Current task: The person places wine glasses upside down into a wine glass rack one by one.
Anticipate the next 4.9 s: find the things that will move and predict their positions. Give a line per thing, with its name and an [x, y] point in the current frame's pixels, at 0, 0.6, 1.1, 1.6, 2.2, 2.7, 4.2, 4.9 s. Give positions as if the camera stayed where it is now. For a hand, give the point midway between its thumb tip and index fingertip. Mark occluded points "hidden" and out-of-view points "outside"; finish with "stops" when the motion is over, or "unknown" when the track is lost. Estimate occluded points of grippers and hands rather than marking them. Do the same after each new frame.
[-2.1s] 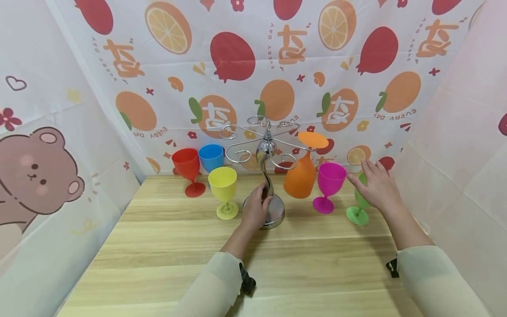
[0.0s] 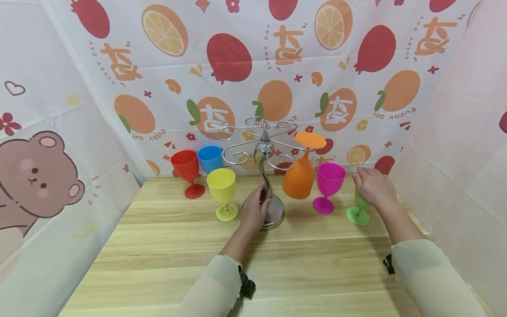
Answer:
green plastic wine glass: [361, 199] [360, 200] [359, 201] [364, 207] [364, 218] [365, 233] hidden [299, 223]
left hand: [255, 192] [255, 193] [255, 193] [255, 193] [254, 193] [244, 196] [278, 214] [282, 214]
right hand: [343, 171] [344, 176] [345, 179] [351, 182] [351, 186] [348, 190] [321, 192] [303, 194]

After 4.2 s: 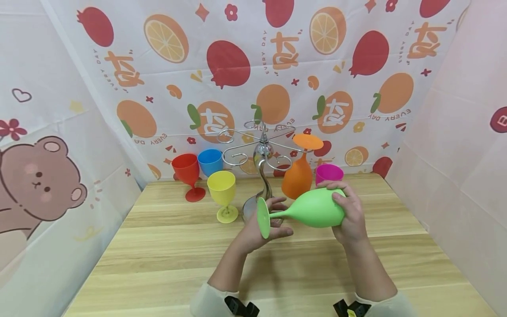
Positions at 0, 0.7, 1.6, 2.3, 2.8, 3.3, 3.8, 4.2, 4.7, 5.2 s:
green plastic wine glass: [311, 210] [295, 209] [280, 207] [284, 204] [286, 196] [286, 195] [286, 189] [284, 187] [277, 184] [273, 183]
left hand: [277, 214] [282, 214] [260, 202] [259, 196] [264, 203] [264, 199] [259, 191] [259, 191] [256, 190] [251, 187]
right hand: [319, 191] [301, 193] [277, 205] [280, 202] [283, 196] [286, 191] [282, 187] [278, 185] [275, 184] [271, 183]

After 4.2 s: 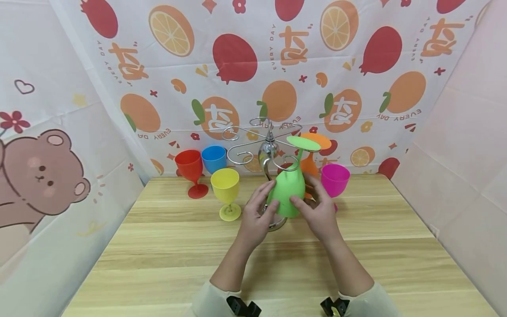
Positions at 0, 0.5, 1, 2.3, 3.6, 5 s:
green plastic wine glass: [290, 188] [283, 184] [279, 183] [284, 191] [282, 193] [282, 195]
right hand: [284, 185] [281, 184] [277, 183] [282, 191] [280, 194] [276, 196]

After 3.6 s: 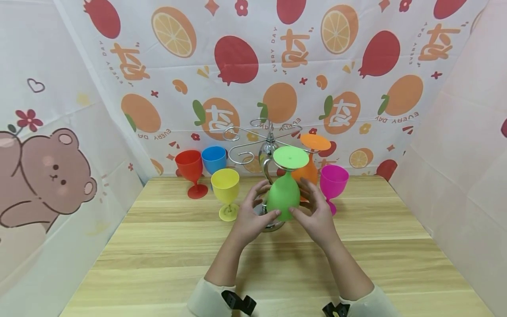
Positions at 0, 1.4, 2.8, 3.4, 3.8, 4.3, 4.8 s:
left hand: [261, 196] [263, 199] [256, 192] [245, 183] [253, 176] [261, 175] [260, 177]

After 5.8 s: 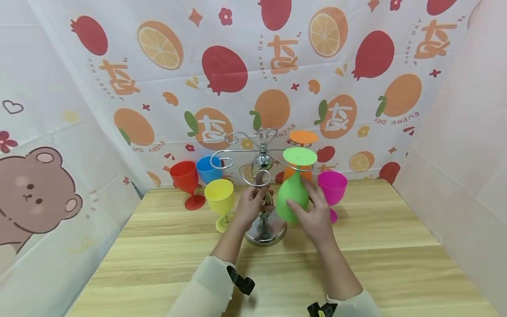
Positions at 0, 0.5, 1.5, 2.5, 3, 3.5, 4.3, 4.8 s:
orange plastic wine glass: [303, 173] [285, 163] stops
green plastic wine glass: [293, 193] [289, 185] [287, 185] [292, 182] stops
magenta plastic wine glass: [333, 190] [333, 190] [333, 190] [333, 190] [323, 193] [322, 193] [342, 207] [347, 218]
left hand: [255, 186] [255, 189] [257, 193] [257, 198] [257, 199] [258, 200] [257, 200] [249, 204]
right hand: [281, 188] [284, 177] [289, 177] [308, 162] [308, 171] [309, 176] [330, 183] [339, 191]

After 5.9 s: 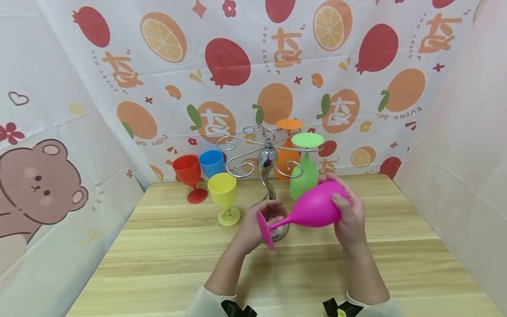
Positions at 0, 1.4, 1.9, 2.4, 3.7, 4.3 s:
magenta plastic wine glass: [313, 209] [291, 211] [290, 214] [285, 221] [290, 208] [294, 205]
left hand: [271, 212] [273, 208] [262, 200] [260, 199] [266, 200] [266, 196]
right hand: [317, 184] [297, 197] [286, 212] [276, 219] [288, 200] [290, 197]

